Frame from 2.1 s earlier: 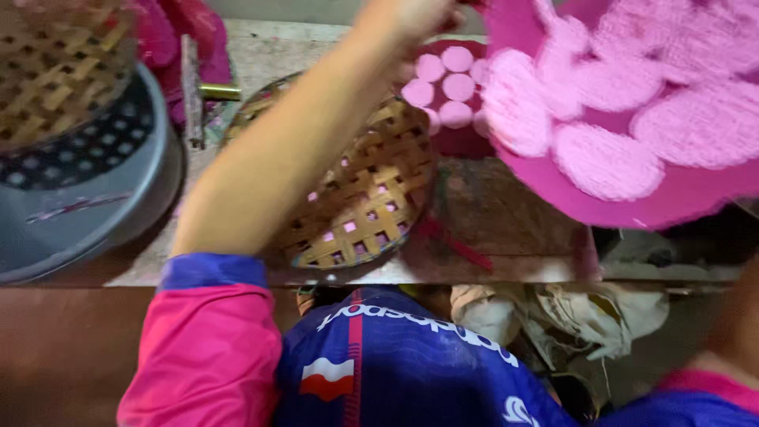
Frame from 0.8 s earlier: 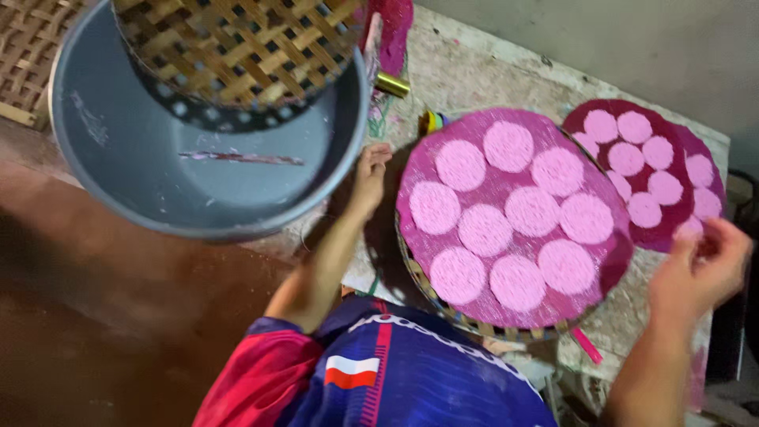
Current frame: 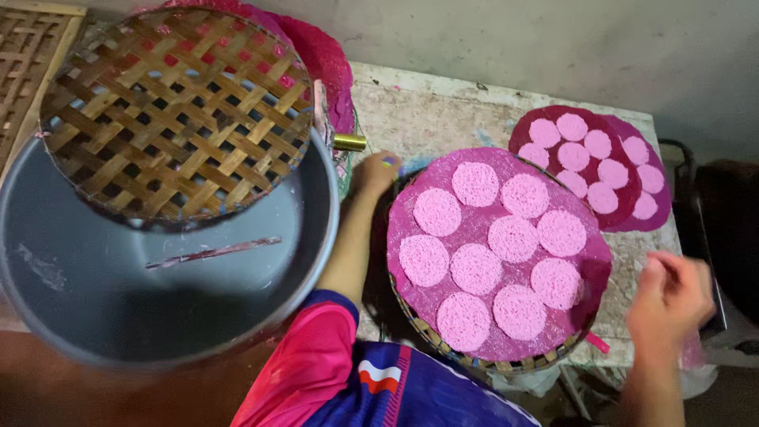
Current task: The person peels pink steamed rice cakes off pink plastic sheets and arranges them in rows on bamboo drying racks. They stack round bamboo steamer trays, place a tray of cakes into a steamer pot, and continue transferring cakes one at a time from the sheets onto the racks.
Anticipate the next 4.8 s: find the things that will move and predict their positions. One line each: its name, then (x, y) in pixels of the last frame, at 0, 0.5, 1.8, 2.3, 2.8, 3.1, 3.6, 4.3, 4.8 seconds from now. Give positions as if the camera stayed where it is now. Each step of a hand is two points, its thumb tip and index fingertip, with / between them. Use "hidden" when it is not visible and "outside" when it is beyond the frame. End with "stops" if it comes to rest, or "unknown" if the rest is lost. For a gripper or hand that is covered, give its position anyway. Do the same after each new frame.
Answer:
round woven bamboo tray: (178, 113) (178, 113) (178, 113) (201, 100) (500, 219) (457, 232) (485, 259) stops
small yellow plastic cup: (403, 168) (414, 168) (569, 184) (569, 194) (581, 197) (588, 198) stops
small green plastic cup: hidden (414, 151) (442, 172) (442, 172) hidden hidden hidden hidden hidden
small purple plastic cup: hidden (416, 148) (496, 350) (496, 350) hidden hidden hidden hidden hidden
left hand: (406, 152)/(400, 145) (392, 153)/(411, 147) (436, 288)/(441, 265) (187, 155)/(172, 150) (409, 259)/(401, 220) (368, 257)/(354, 232) (486, 211)/(475, 182) (543, 144)/(517, 142) (537, 136)/(523, 132)
right hand: (648, 264)/(647, 261) (438, 169)/(438, 150) (593, 178)/(591, 173) (595, 181)/(594, 166) (650, 255)/(657, 221) (597, 251)/(613, 220) (659, 217)/(662, 202) (643, 168)/(645, 167) (654, 166)/(655, 165)

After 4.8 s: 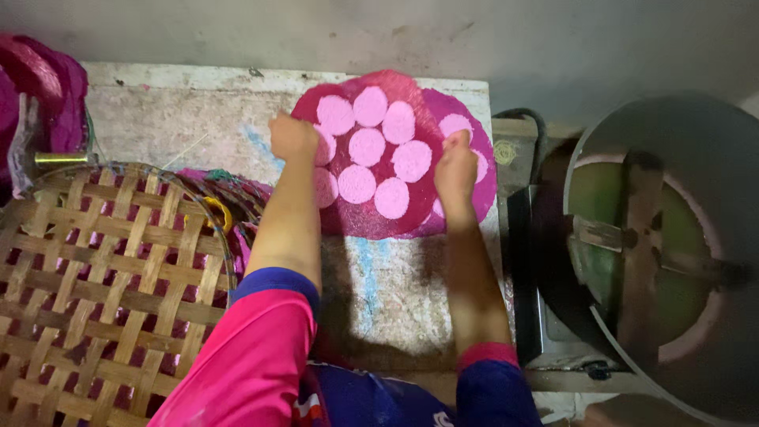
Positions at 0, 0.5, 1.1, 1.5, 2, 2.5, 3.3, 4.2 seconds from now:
dark red mesh sheet with nine rice cakes: (368, 154) (418, 157) (418, 164) (418, 161) (358, 130) (30, 223) (100, 281) (73, 308)
green lifting string: (94, 387) (94, 387) (94, 387) (94, 387) (94, 387) (94, 387) hidden outside
green lifting string: (307, 317) (307, 317) (307, 317) (307, 317) (307, 317) (307, 317) (307, 317) (330, 277)
left hand: (301, 119)/(289, 116) (356, 101)/(350, 98) (352, 141)/(335, 130) (358, 134)/(347, 134) (264, 71)/(260, 63) outside (109, 357)/(79, 333) outside
right hand: (451, 142)/(452, 140) (502, 166)/(505, 167) (491, 191)/(502, 192) (494, 180)/(497, 182) (497, 71)/(494, 70) (196, 84)/(193, 86) (276, 199)/(280, 196) (340, 281)/(334, 244)

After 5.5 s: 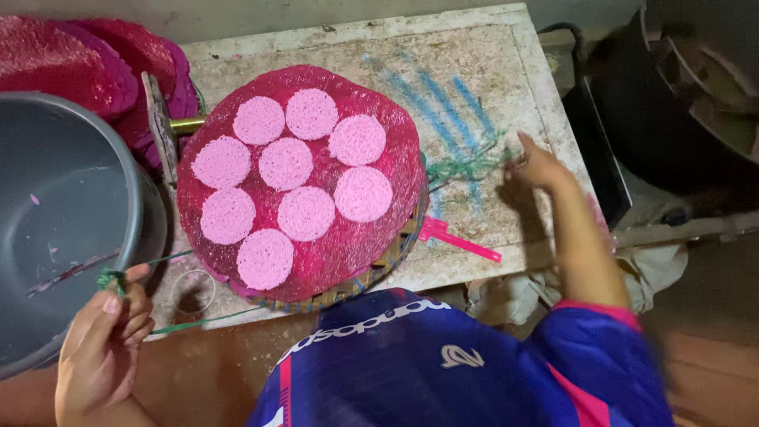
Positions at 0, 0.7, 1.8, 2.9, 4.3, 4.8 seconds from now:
dark red mesh sheet with nine rice cakes: (299, 180) (299, 180) (299, 180) (299, 180) (490, 48) outside
round woven bamboo tray: (368, 275) (368, 275) (368, 275) (368, 275) (439, 255) outside
stack of round bamboo steamer trays: hidden hidden hidden hidden (410, 268) (672, 145)
green lifting string: (115, 282) (186, 297) hidden hidden outside outside
green lifting string: (468, 164) (439, 177) (442, 176) (449, 44) hidden hidden
left hand: (114, 297)/(144, 272) (205, 288)/(194, 279) (256, 272)/(259, 260) (266, 259)/(257, 239) outside outside
right hand: (513, 159)/(514, 132) (448, 186)/(449, 184) (427, 168)/(428, 174) outside unknown

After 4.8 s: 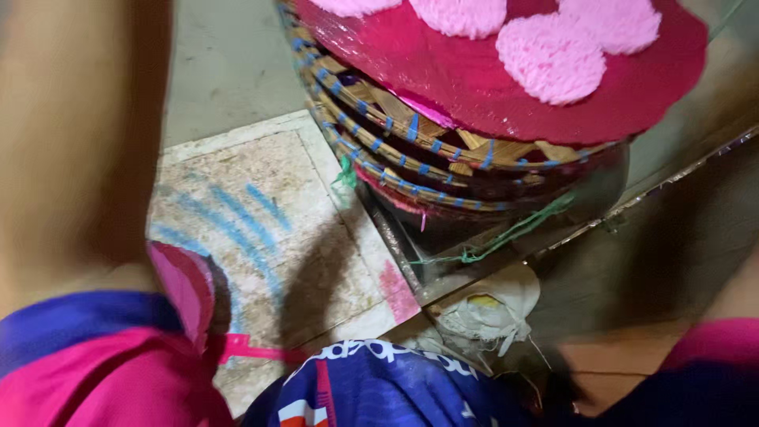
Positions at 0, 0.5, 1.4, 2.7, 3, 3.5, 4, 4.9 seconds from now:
dark red mesh sheet with nine rice cakes: (510, 42) (475, 98) (434, 125) (434, 125) (434, 125) (434, 125) hidden hidden
round woven bamboo tray: (457, 142) (441, 186) (412, 188) (412, 188) (412, 188) (412, 188) hidden hidden
stack of round bamboo steamer trays: (445, 184) (439, 211) (421, 212) (421, 212) (421, 212) (421, 212) hidden hidden
green lifting string: (180, 72) (360, 34) hidden (290, 113) hidden hidden hidden hidden
green lifting string: hidden (637, 69) (521, 202) stops
metal pot lid with red handle: hidden (608, 153) (608, 153) (608, 153) (572, 115) (591, 69) (510, 105) (471, 120)
left hand: outside outside (247, 98)/(246, 86) (377, 291)/(351, 280) (379, 283)/(352, 273) (404, 232)/(377, 221) (435, 195)/(422, 166) (415, 184)/(402, 157)

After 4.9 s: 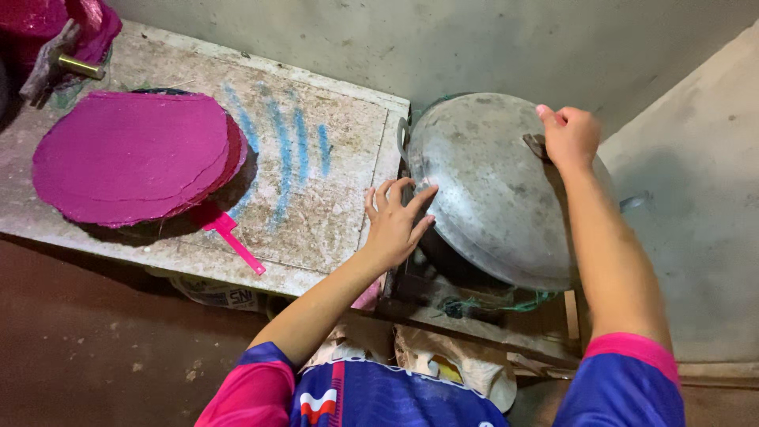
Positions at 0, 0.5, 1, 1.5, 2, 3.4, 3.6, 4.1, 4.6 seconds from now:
left hand: (431, 220)/(434, 190) (404, 227)/(394, 189) outside/(205, 425) (102, 415)/(98, 410) (33, 357)/(39, 346) outside outside outside outside
right hand: (538, 106)/(555, 127) (525, 110)/(551, 90) (347, 337)/(336, 325) (178, 353)/(176, 352) (102, 317)/(99, 320) outside outside outside outside

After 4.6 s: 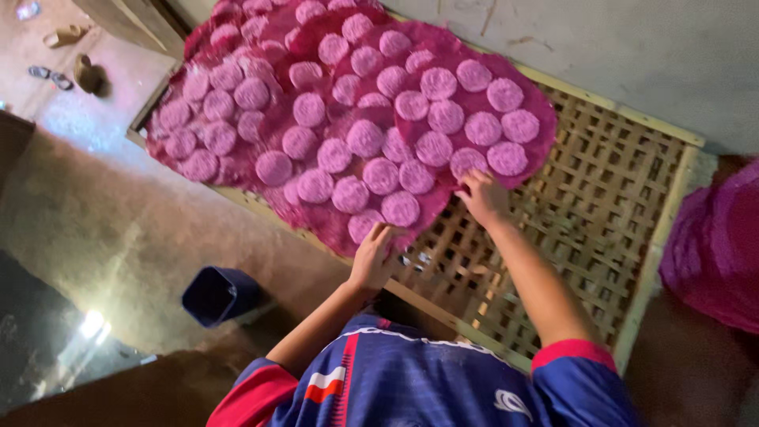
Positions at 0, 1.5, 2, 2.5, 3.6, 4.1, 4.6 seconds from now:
round pink steamed rice cake: (504, 95) (642, 160) (674, 170) (674, 170) (666, 165) stops
round pink steamed rice cake: (473, 76) (466, 154) (505, 154) (628, 215) (632, 222) (640, 213) (647, 191)
round pink steamed rice cake: (519, 125) (519, 125) (519, 125) (519, 125) (519, 125) (526, 202) (530, 199)
left hand: (392, 249)/(400, 233) (459, 152)/(456, 139) (505, 152)/(504, 147) (528, 192)/(534, 170) (508, 192)/(513, 173) (516, 199)/(519, 184) (521, 197)/(527, 180)
right hand: (455, 192)/(460, 184) (644, 147)/(659, 143) (647, 162)/(692, 155) (644, 205)/(646, 197) (680, 182)/(697, 174) (642, 215)/(659, 204) (656, 191)/(678, 176)

